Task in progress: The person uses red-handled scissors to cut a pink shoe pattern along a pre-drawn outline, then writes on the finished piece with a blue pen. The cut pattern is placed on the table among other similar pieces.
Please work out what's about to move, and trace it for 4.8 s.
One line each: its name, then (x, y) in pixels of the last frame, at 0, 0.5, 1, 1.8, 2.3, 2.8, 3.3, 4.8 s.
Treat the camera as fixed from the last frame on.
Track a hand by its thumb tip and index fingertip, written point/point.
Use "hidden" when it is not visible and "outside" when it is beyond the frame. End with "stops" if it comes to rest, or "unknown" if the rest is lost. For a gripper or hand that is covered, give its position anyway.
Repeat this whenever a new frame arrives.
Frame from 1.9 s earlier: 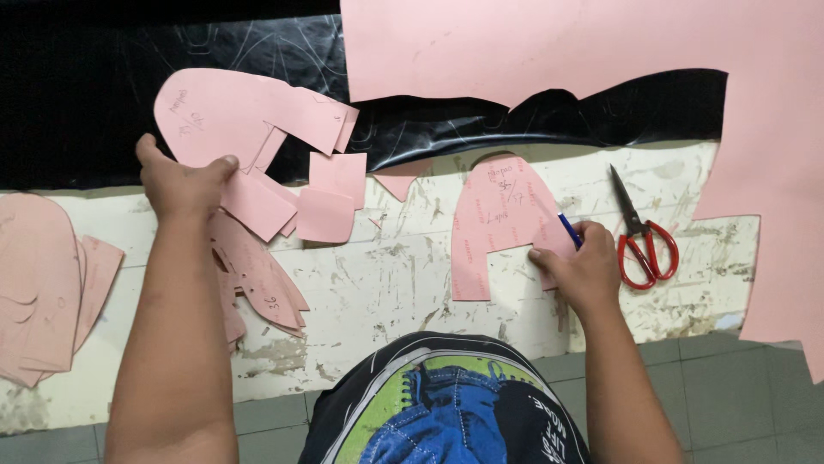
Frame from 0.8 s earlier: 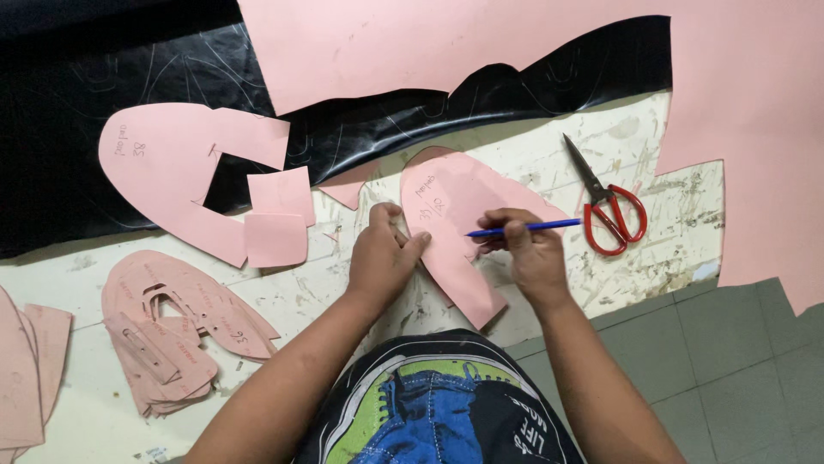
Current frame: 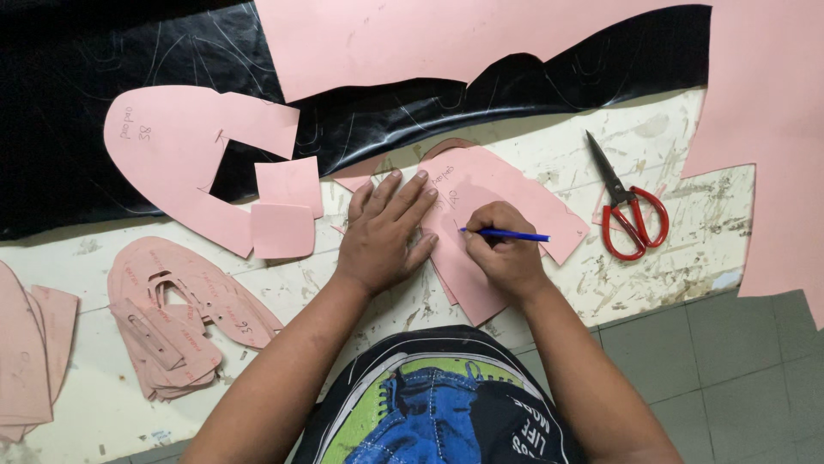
blue pen: (505, 235) (520, 235) (515, 236) (516, 242) (528, 239) (518, 238) (522, 237) (682, 250)
pink U-shaped shoe pattern: (484, 206) (484, 206) (484, 206) (484, 206) (484, 206) (484, 206) (484, 206) (509, 212)
left hand: (434, 237)/(430, 192) (435, 242)/(430, 195) (442, 255)/(437, 205) (440, 254)/(435, 205) (441, 255)/(436, 205) (440, 253)/(434, 204) (440, 253)/(433, 204) (434, 239)/(417, 184)
right hand: (468, 235)/(474, 229) (479, 234)/(487, 226) (476, 234)/(483, 225) (478, 237)/(484, 233) (486, 232)/(492, 227) (479, 234)/(484, 227) (482, 233)/(488, 226) (620, 248)/(627, 248)

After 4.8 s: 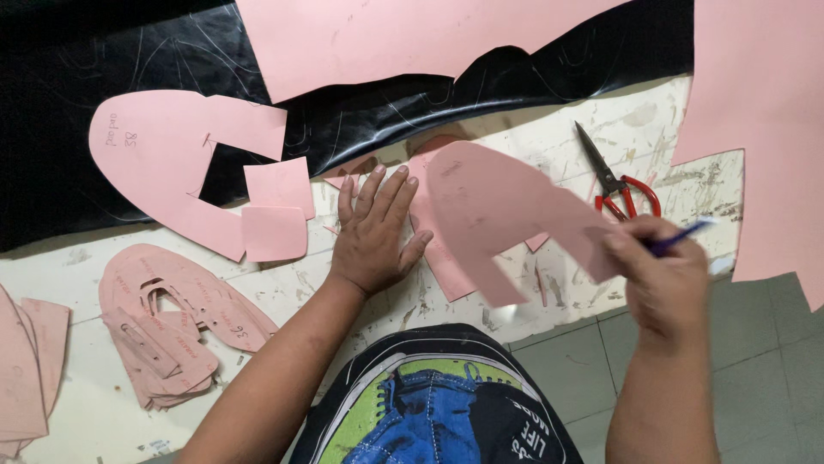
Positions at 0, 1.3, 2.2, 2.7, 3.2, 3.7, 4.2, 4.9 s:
blue pen: (675, 237) (500, 221) (510, 223) (508, 224) (509, 226) (512, 225) (511, 225) (546, 230)
pink U-shaped shoe pattern: (502, 206) (483, 197) stops
left hand: (428, 236)/(409, 182) (439, 245)/(424, 198) (439, 247)/(424, 200) unknown
right hand: (614, 237)/(621, 238) (464, 220)/(468, 209) (471, 219)/(478, 211) (471, 218)/(477, 212) (472, 218)/(479, 212) (474, 217)/(479, 212) (475, 214)/(481, 208) (522, 218)/(535, 196)

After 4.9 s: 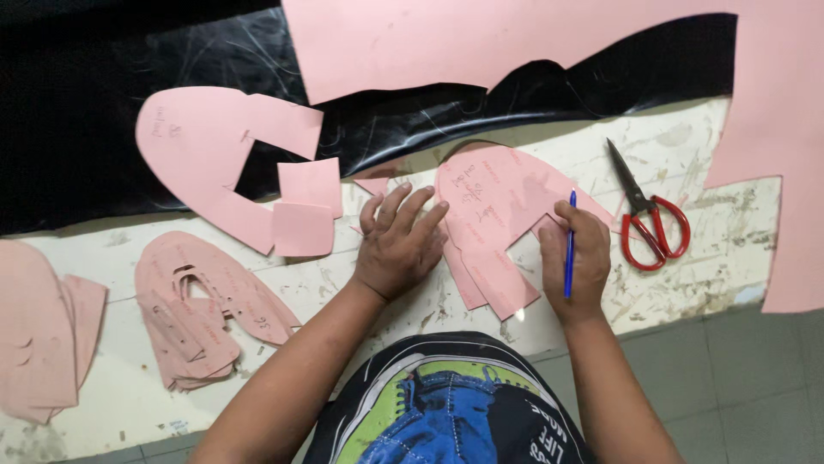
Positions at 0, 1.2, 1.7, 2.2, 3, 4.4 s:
blue pen: (569, 245) (547, 245) (608, 251) (527, 235) (523, 224) (533, 219)
pink U-shaped shoe pattern: (212, 152) (196, 132) (373, 125) (501, 209) stops
left hand: (442, 234)/(445, 204) (172, 132)/(52, 101) (322, 161)/(281, 107) (458, 215)/(424, 160) (457, 219)/(426, 164) (457, 222)/(426, 166)
right hand: (545, 231)/(560, 210) (519, 238)/(541, 205) (591, 227)/(605, 200) (493, 225)/(494, 215) (487, 222)/(493, 217) (494, 216)/(499, 211)

